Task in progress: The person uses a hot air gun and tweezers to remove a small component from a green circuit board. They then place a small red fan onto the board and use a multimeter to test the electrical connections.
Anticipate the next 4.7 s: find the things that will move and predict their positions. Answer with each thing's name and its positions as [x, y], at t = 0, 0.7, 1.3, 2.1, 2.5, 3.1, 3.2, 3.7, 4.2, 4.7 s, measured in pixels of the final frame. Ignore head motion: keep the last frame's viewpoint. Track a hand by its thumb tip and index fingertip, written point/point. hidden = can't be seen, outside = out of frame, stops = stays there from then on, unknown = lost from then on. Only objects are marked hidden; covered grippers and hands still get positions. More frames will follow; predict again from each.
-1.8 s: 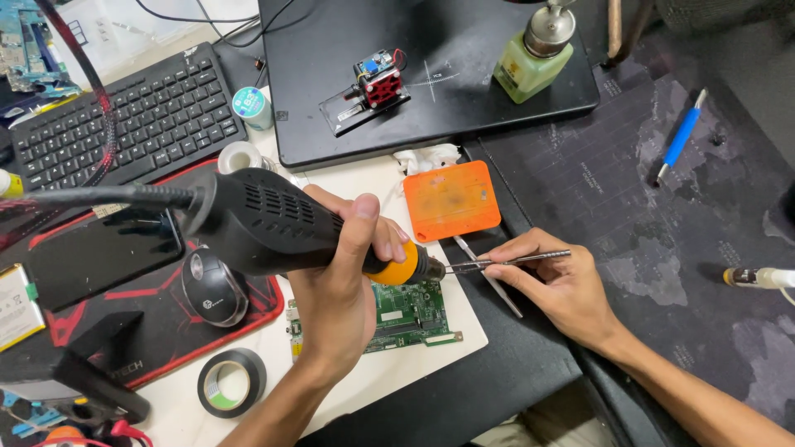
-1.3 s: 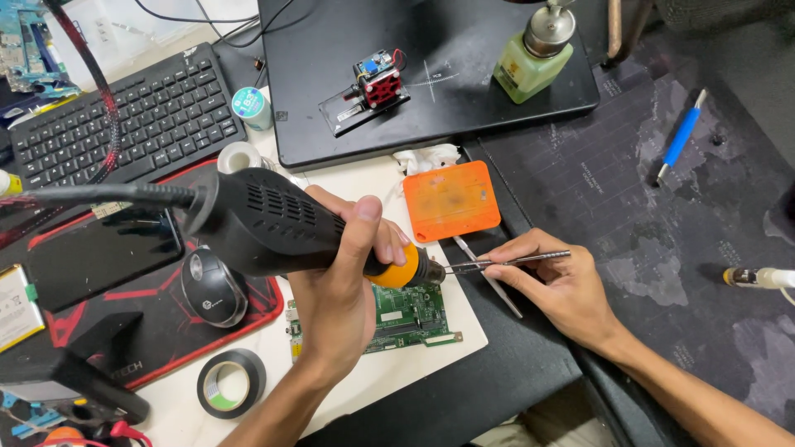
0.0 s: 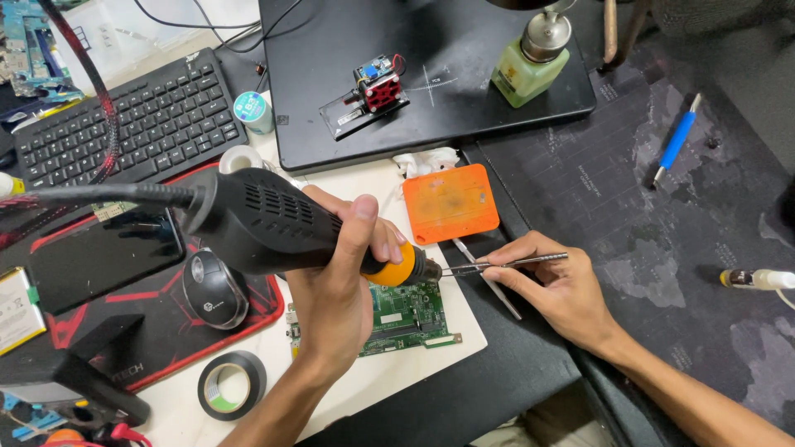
black and orange hot air gun: [298, 230] [278, 231] [273, 232] [274, 231] [278, 230] [284, 232] [282, 232] [284, 232] [285, 227] [288, 223]
metal tweezers: [507, 263] [524, 233] [509, 246] [521, 231] [530, 208] [498, 150] [494, 151] [488, 158] [528, 210] [517, 262]
tiny black chip: hidden [434, 259] [435, 260] [454, 261] [467, 236] [454, 207] [452, 206] stops
left hand: [366, 207]/[358, 227] [352, 204]/[342, 224] [347, 202]/[342, 222] [348, 202]/[342, 222] [353, 201]/[345, 222] [355, 208]/[348, 230] [355, 208]/[348, 229] [355, 208]/[347, 230] [356, 206]/[349, 228] [358, 202]/[349, 225]
right hand: [498, 274]/[494, 263] [519, 242]/[518, 233] [502, 257]/[498, 243] [529, 229]/[526, 229] [540, 200]/[532, 206] [490, 170]/[487, 160] [486, 169]/[486, 159] [482, 176]/[475, 167] [512, 222]/[513, 207] [508, 272]/[509, 257]

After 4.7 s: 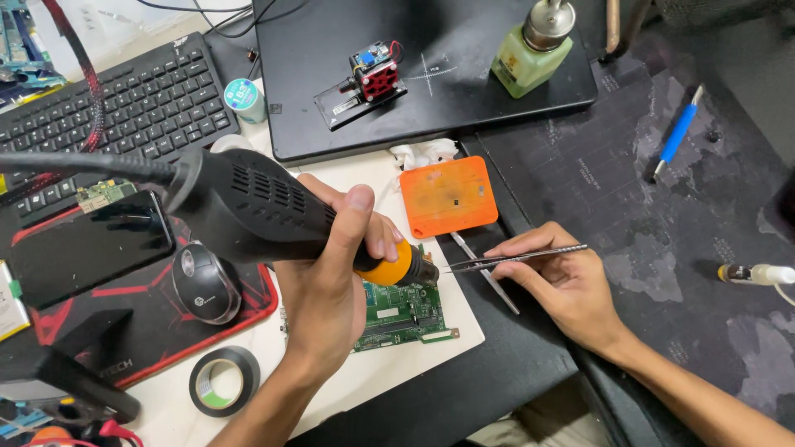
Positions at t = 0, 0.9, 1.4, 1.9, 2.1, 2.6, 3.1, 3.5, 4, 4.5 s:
black and orange hot air gun: [288, 217] [289, 216] [289, 217] [295, 221] [295, 221] [291, 218] [290, 220] [280, 218] [264, 227] [261, 225]
metal tweezers: [518, 257] [505, 266] [503, 263] [503, 262] [504, 262] [504, 262] [503, 262] [505, 257] [522, 185] [521, 178]
left hand: [361, 195]/[351, 220] [361, 195]/[351, 221] [361, 196]/[351, 221] [364, 199]/[354, 223] [364, 200]/[354, 225] [360, 196]/[352, 224] [360, 199]/[350, 224] [351, 194]/[344, 222] [342, 198]/[335, 224] [336, 198]/[333, 219]
right hand: [510, 267]/[511, 252] [492, 278]/[491, 264] [491, 276]/[489, 263] [491, 275]/[489, 263] [491, 274]/[488, 262] [491, 276]/[488, 263] [491, 275]/[488, 264] [495, 267]/[494, 257] [514, 192]/[513, 185] [514, 187]/[514, 174]

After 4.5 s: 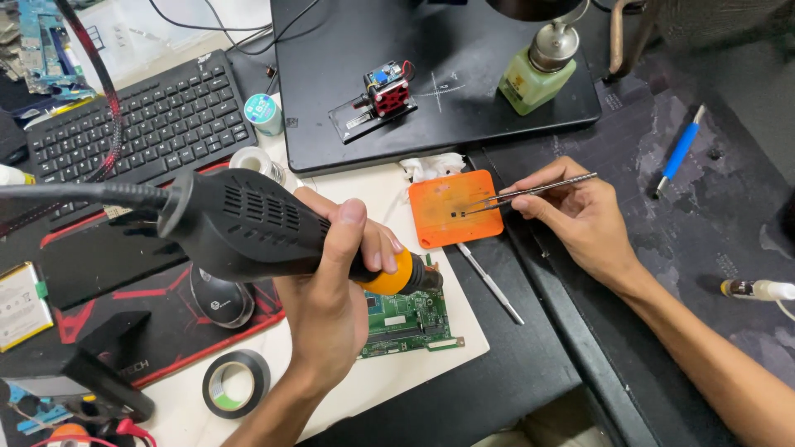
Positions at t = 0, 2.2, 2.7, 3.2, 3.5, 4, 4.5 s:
black and orange hot air gun: [283, 233] outside outside outside outside stops
metal tweezers: [529, 192] [539, 205] [537, 208] [544, 193] [552, 192] [539, 140] [464, 145]
left hand: [353, 209]/[348, 228] outside outside outside [382, 29]/[368, 12] [426, 173]/[425, 167] [420, 166]/[418, 153]
right hand: [522, 200]/[522, 188] [530, 212]/[533, 199] [530, 215]/[531, 201] [537, 199]/[537, 189] [543, 197]/[546, 187] [540, 163]/[523, 168] [458, 158]/[459, 143]

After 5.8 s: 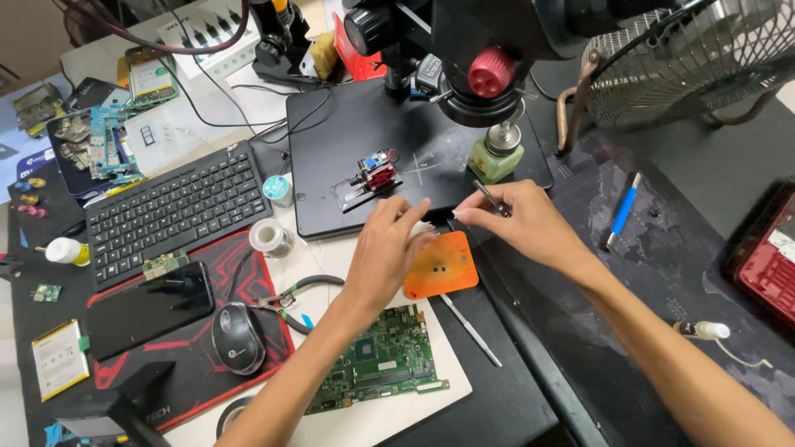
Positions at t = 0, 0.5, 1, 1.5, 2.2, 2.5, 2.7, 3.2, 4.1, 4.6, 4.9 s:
metal tweezers: [489, 199] [496, 235] [515, 248] [535, 240] [524, 281] [521, 289] [511, 298] [582, 126] [571, 128] stops
small cotton tuft: [456, 214] [459, 228] hidden hidden [438, 270] [440, 270] [441, 270] [497, 126] [501, 130] stops
left hand: [432, 238]/[429, 202] [443, 250]/[454, 224] [419, 244]/[396, 255] [422, 261]/[429, 263] [428, 271]/[442, 274] [428, 268]/[443, 273] [431, 268]/[444, 273] [367, 200]/[355, 192] [352, 182]/[342, 175] stops
right hand: [465, 215]/[464, 211] [475, 233]/[458, 248] [524, 234]/[491, 252] [516, 255]/[526, 232] [506, 293]/[515, 275] [502, 300]/[509, 282] [488, 301]/[496, 290] [561, 129]/[585, 125] [547, 132]/[568, 129] stops

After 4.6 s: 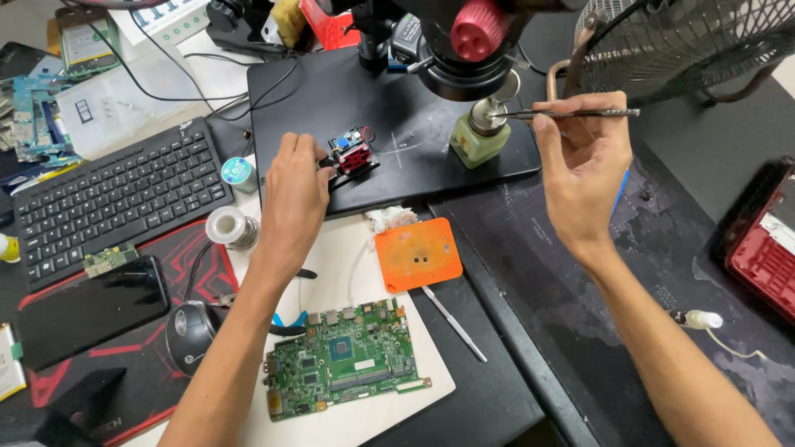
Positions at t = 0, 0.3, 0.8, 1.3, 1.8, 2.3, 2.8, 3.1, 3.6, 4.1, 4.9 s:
metal tweezers: [568, 114] [569, 115] [547, 170] [472, 300] [469, 300] [467, 301] [461, 297] [462, 293] [469, 301] [466, 304] [466, 293]
small cotton tuft: [492, 115] [492, 116] [462, 179] [406, 312] [405, 311] [403, 320] [396, 315] [398, 306] [404, 318] [401, 320] [401, 305]
left hand: [328, 168]/[319, 158] [327, 167]/[317, 162] [349, 188]/[320, 138] [340, 197]/[313, 143] [395, 331]/[351, 273] [404, 386]/[340, 305] stops
right hand: [541, 119]/[564, 116] [541, 119]/[563, 118] [526, 178]/[550, 170] [462, 310]/[465, 298] [459, 311]/[462, 299] [455, 315]/[458, 302] [452, 308]/[457, 293] [453, 306]/[457, 293] [458, 311]/[462, 301] [454, 317]/[458, 306] [454, 308]/[460, 298]

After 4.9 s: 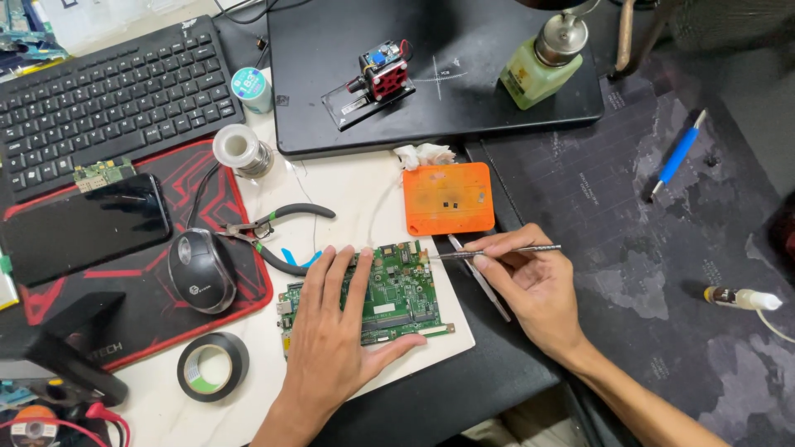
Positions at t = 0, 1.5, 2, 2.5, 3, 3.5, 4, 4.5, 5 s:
metal tweezers: [498, 251] [494, 263] [491, 266] [502, 258] [479, 263] [469, 279] [503, 290] [498, 275] [498, 253]
small cotton tuft: [425, 258] [420, 269] [419, 273] [426, 264] [430, 296] [420, 313] [409, 298] [411, 285] [427, 259]
right hand: [483, 266]/[491, 255] [481, 273]/[486, 264] [477, 281]/[483, 271] [486, 270]/[494, 260] [486, 259]/[480, 253] [480, 273]/[472, 266] [491, 302]/[502, 290] [485, 284]/[494, 272] [484, 263]/[489, 252]

